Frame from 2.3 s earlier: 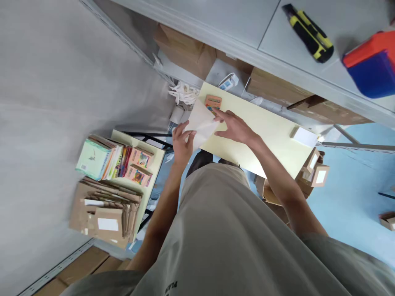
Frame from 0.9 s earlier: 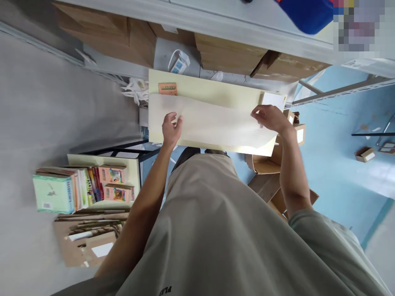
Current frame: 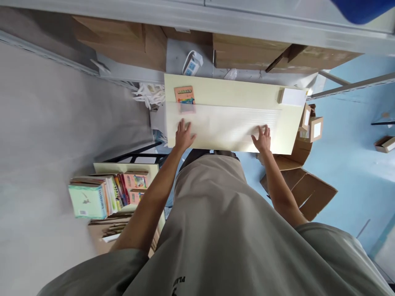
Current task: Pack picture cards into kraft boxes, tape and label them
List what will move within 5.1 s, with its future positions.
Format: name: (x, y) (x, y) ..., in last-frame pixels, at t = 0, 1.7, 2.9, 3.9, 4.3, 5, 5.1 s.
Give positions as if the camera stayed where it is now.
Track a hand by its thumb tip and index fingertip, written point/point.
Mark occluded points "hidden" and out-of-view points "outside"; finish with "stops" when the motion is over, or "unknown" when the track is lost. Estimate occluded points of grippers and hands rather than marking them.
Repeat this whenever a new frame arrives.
translucent white wrapping sheet: (221, 127) (228, 128) (222, 128) (211, 123) (212, 119) (198, 120) (197, 119)
orange picture card pack: (185, 99) (219, 92) (253, 128) (252, 126) (253, 121) (239, 125) (239, 125)
left hand: (196, 135)/(190, 123) (213, 89)/(209, 92) (247, 128)/(245, 128) (244, 127)/(244, 129) (263, 137)/(257, 132) (237, 133)/(235, 138) (237, 133)/(236, 140)
right hand: (251, 135)/(257, 125) (217, 111)/(215, 116) (271, 135)/(269, 138) (255, 121)/(256, 122) (256, 120)/(256, 118) (240, 112)/(243, 112) (238, 112)/(240, 111)

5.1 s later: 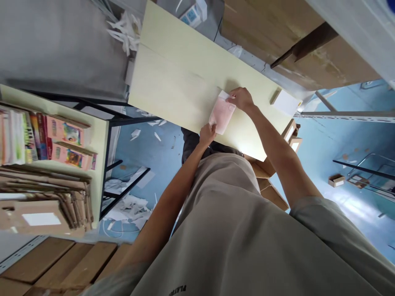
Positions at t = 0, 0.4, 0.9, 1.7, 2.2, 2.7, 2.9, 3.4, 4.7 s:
yellow and black utility knife: hidden hidden outside outside (239, 122) (221, 100) (217, 98) (218, 97) (204, 129)
left hand: (218, 123)/(214, 130) (208, 120)/(205, 123) (211, 103)/(218, 96) (207, 66)/(217, 49) (214, 124)/(216, 105) (210, 119)/(215, 94) (209, 120)/(214, 94) (214, 118)/(216, 95) (211, 122)/(216, 93)
right hand: (227, 101)/(229, 100) (222, 111)/(223, 104) (219, 99)/(222, 86) outside (238, 129)/(241, 119) (221, 109)/(226, 95) (216, 107)/(223, 89) (214, 106)/(221, 90) (207, 140)/(205, 131)

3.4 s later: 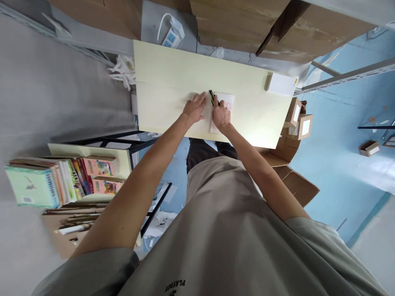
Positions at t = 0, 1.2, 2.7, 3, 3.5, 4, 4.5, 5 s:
yellow and black utility knife: (214, 99) (209, 132) (218, 128) (210, 135) (207, 135) (205, 132) (205, 135) (205, 147)
left hand: (214, 119)/(211, 97) (213, 124)/(210, 96) (205, 135)/(205, 117) (204, 137)/(207, 120) (207, 122)/(203, 117) (208, 124)/(209, 114) (211, 123)/(207, 115) (210, 124)/(205, 118)
right hand: (212, 109)/(214, 92) (214, 141)/(210, 133) (218, 134)/(222, 128) (210, 142)/(214, 133) (206, 142)/(210, 131) (205, 143)/(207, 129) (203, 149)/(205, 133) (207, 157)/(207, 144)

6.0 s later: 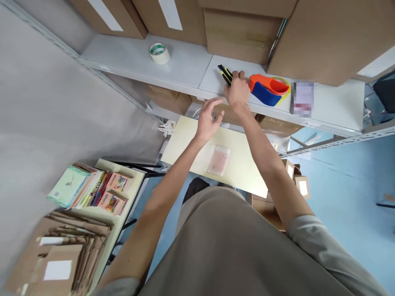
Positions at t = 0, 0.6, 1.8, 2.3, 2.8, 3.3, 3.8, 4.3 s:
orange picture card pack: (218, 160) (220, 161) (245, 167) (237, 148) (225, 148) (205, 142) (181, 125) (166, 132)
left hand: (223, 111)/(223, 101) (214, 162)/(215, 157) (217, 164)/(215, 152) (221, 140)/(229, 142) (210, 140)/(215, 137) (197, 141)/(201, 144) (179, 139)/(183, 133) (157, 131)/(164, 127)
right hand: (229, 82)/(233, 77) (226, 158)/(228, 154) (246, 169)/(248, 168) (244, 154)/(244, 150) (229, 151)/(231, 149) (207, 145)/(213, 143) (179, 130)/(186, 131) (168, 129)/(176, 132)

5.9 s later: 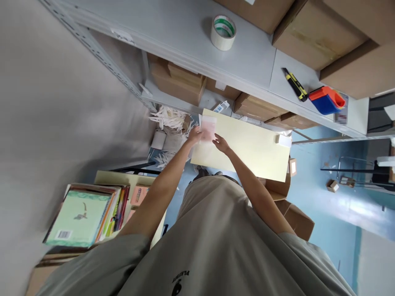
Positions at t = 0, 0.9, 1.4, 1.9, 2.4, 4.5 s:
small kraft box with white label: outside outside outside outside outside (245, 152)
right hand: (210, 140)/(212, 133) (186, 213)/(176, 194) (152, 284)/(153, 266) (138, 294)/(140, 295) outside/(136, 293) unknown

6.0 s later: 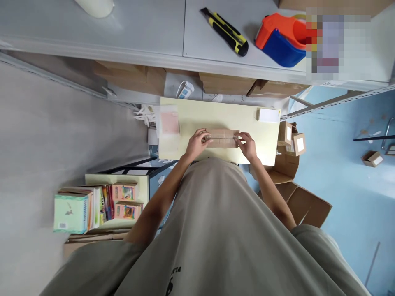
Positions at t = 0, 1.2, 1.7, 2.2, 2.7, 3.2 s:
small kraft box with white label: (221, 138) (218, 135) (218, 135) (218, 135) (218, 135) (228, 133)
orange and blue tape dispenser: (283, 39) (275, 39) (248, 112) (223, 133) (212, 146) (209, 152)
left hand: (209, 139)/(210, 137) (256, 75)/(256, 71) (236, 134)/(232, 132) (220, 147)/(218, 146) (194, 139)/(200, 136) (196, 142)/(200, 145)
right hand: (234, 138)/(233, 137) (272, 44)/(280, 34) (245, 119)/(245, 118) (216, 142)/(222, 140) (210, 158)/(218, 146) (201, 156)/(220, 154)

